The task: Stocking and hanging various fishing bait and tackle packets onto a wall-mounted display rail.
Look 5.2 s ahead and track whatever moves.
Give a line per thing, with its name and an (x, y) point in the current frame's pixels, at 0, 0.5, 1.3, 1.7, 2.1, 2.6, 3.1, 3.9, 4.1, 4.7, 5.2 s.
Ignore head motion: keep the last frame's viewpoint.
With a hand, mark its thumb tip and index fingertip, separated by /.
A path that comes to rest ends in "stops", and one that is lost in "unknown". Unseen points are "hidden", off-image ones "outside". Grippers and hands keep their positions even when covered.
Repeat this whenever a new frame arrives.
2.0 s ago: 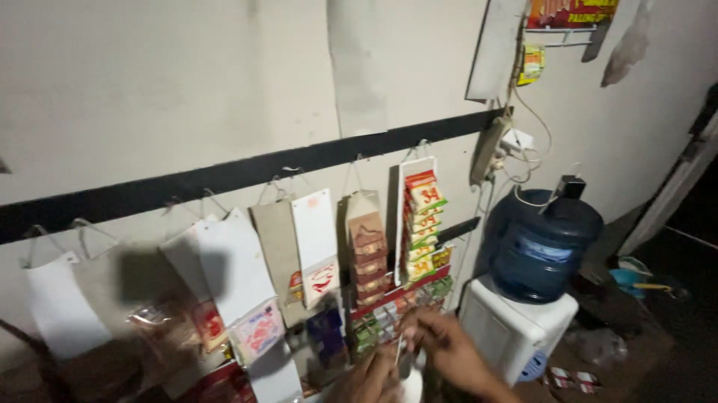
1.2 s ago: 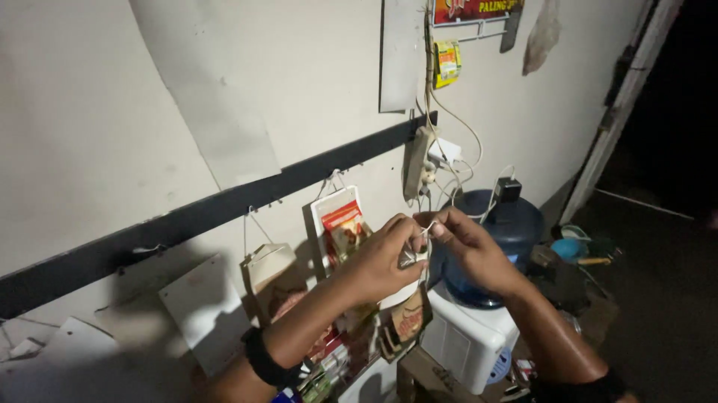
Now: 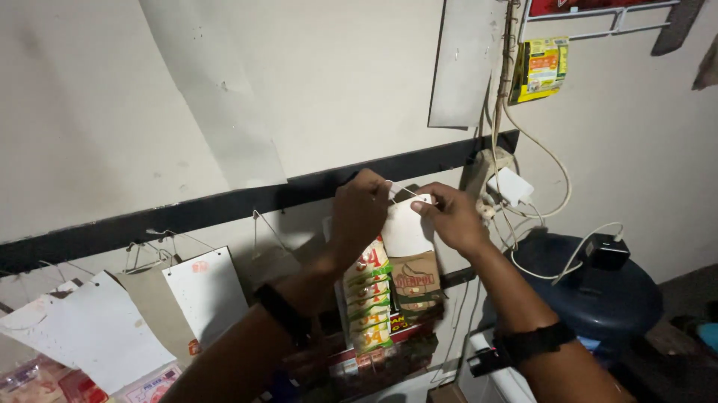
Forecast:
white card of brown bait packets: (413, 261) (403, 260) (393, 261) (388, 266) hidden hidden hidden hidden hidden hidden hidden
left hand: (388, 180)/(383, 187) (372, 199)/(371, 197) (372, 262)/(364, 253) outside/(268, 399) outside outside outside outside outside outside outside
right hand: (412, 206)/(413, 200) (398, 205)/(400, 198) (394, 210)/(401, 196) (395, 212)/(400, 195) (345, 273)/(349, 270) outside outside outside outside outside outside

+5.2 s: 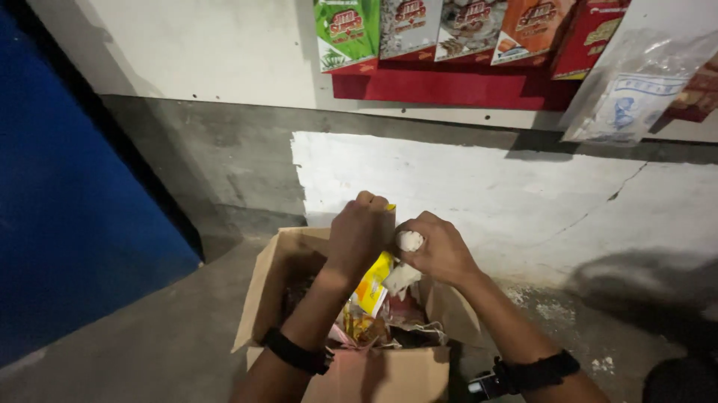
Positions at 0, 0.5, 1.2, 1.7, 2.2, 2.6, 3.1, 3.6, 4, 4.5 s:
crumpled white cloth: (406, 260) (406, 246) (378, 235) (390, 196) (420, 193) (372, 225) (370, 202) (406, 214) (425, 213) (410, 222)
yellow-backed card of red-brown bait packets: (375, 274) (384, 235) (383, 191) (375, 210) (380, 217) (362, 200) (380, 181) (375, 197) (389, 204) (379, 209)
left hand: (388, 214)/(382, 211) (377, 233)/(358, 187) (392, 256)/(371, 203) (351, 220)/(361, 215) (348, 216)/(359, 205) (333, 202)/(345, 196) (351, 207)/(364, 196) (341, 203)/(350, 184) (377, 237)/(381, 188) (378, 225)/(366, 190)
right hand: (397, 255)/(400, 228) (399, 214)/(405, 208) (376, 202)/(375, 211) (392, 224)/(413, 167) (420, 192)/(424, 169) (373, 252)/(369, 218) (374, 223)/(375, 186) (404, 210)/(408, 193) (411, 205)/(419, 189) (426, 188)/(412, 187)

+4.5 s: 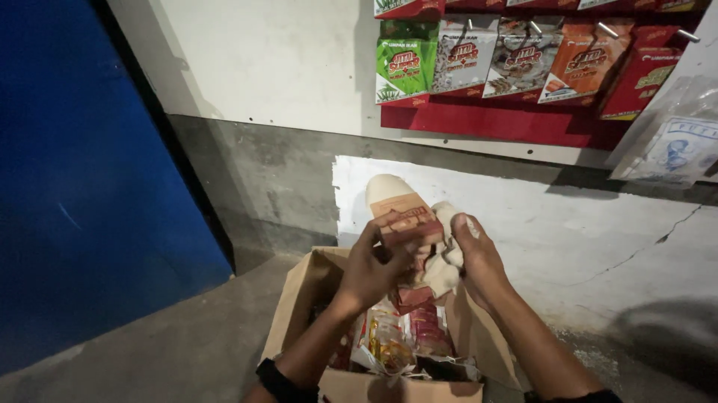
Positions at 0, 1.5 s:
crumpled white cloth: (445, 249) (409, 245)
yellow-backed card of red-brown bait packets: (405, 235) (368, 219)
left hand: (412, 250)/(401, 216) (359, 207)/(373, 203)
right hand: (460, 217)/(444, 215) (426, 269)/(415, 228)

